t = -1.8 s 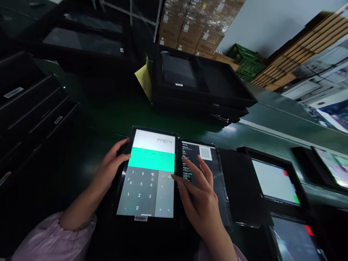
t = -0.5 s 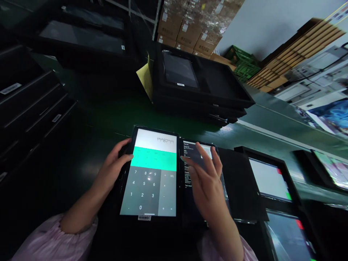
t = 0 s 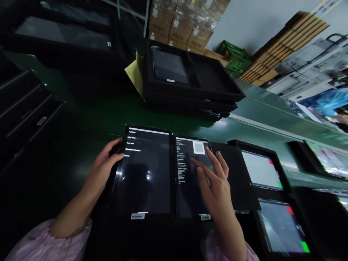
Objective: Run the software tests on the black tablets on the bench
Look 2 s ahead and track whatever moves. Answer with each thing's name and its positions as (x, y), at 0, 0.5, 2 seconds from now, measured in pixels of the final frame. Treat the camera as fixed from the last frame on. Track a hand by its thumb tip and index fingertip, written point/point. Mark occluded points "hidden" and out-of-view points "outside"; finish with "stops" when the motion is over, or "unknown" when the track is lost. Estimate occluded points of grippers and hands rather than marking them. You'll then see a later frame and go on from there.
left hand: (125, 150)/(123, 139) (129, 139)/(126, 132) (135, 153)/(122, 133)
right hand: (199, 168)/(190, 161) (203, 171)/(194, 163) (214, 169)/(205, 162)

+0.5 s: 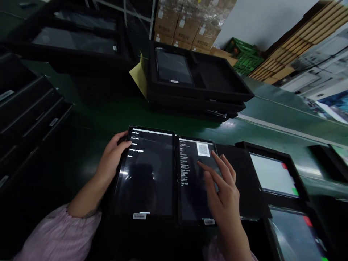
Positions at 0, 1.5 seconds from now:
left hand: (132, 139)/(130, 132) (138, 153)/(127, 133)
right hand: (206, 173)/(198, 164) (218, 172)/(209, 164)

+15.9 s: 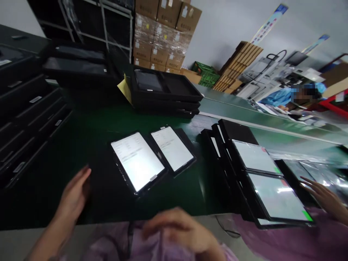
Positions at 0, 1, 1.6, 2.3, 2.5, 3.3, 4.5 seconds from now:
black tablet with barcode sticker: (138, 161) (136, 150) (141, 150) stops
black foam tray: (142, 174) (157, 156) (159, 154) stops
left hand: (88, 171)/(84, 161) (125, 118)/(123, 124) (127, 146)/(121, 136) (135, 153)/(123, 137) (135, 155)/(124, 138) (130, 159)/(124, 140) (130, 159)/(123, 140)
right hand: (171, 208)/(160, 205) (199, 147)/(196, 151) (187, 167)/(180, 169) (189, 159)/(183, 161) (188, 162)/(183, 166) (184, 164)/(178, 167) (188, 136)/(184, 133)

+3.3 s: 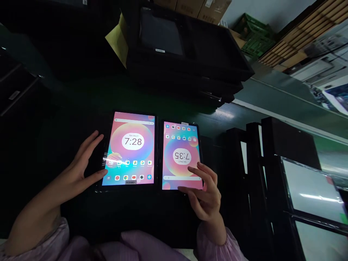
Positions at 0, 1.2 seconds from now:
right hand: (190, 187)/(178, 188) (206, 140)/(200, 132)

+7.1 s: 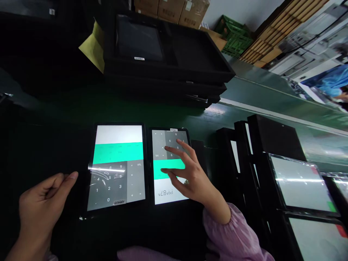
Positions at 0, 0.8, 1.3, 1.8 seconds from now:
right hand: (169, 170)/(163, 175) (147, 170)/(141, 169) (152, 178)/(144, 175) (166, 155)/(163, 146)

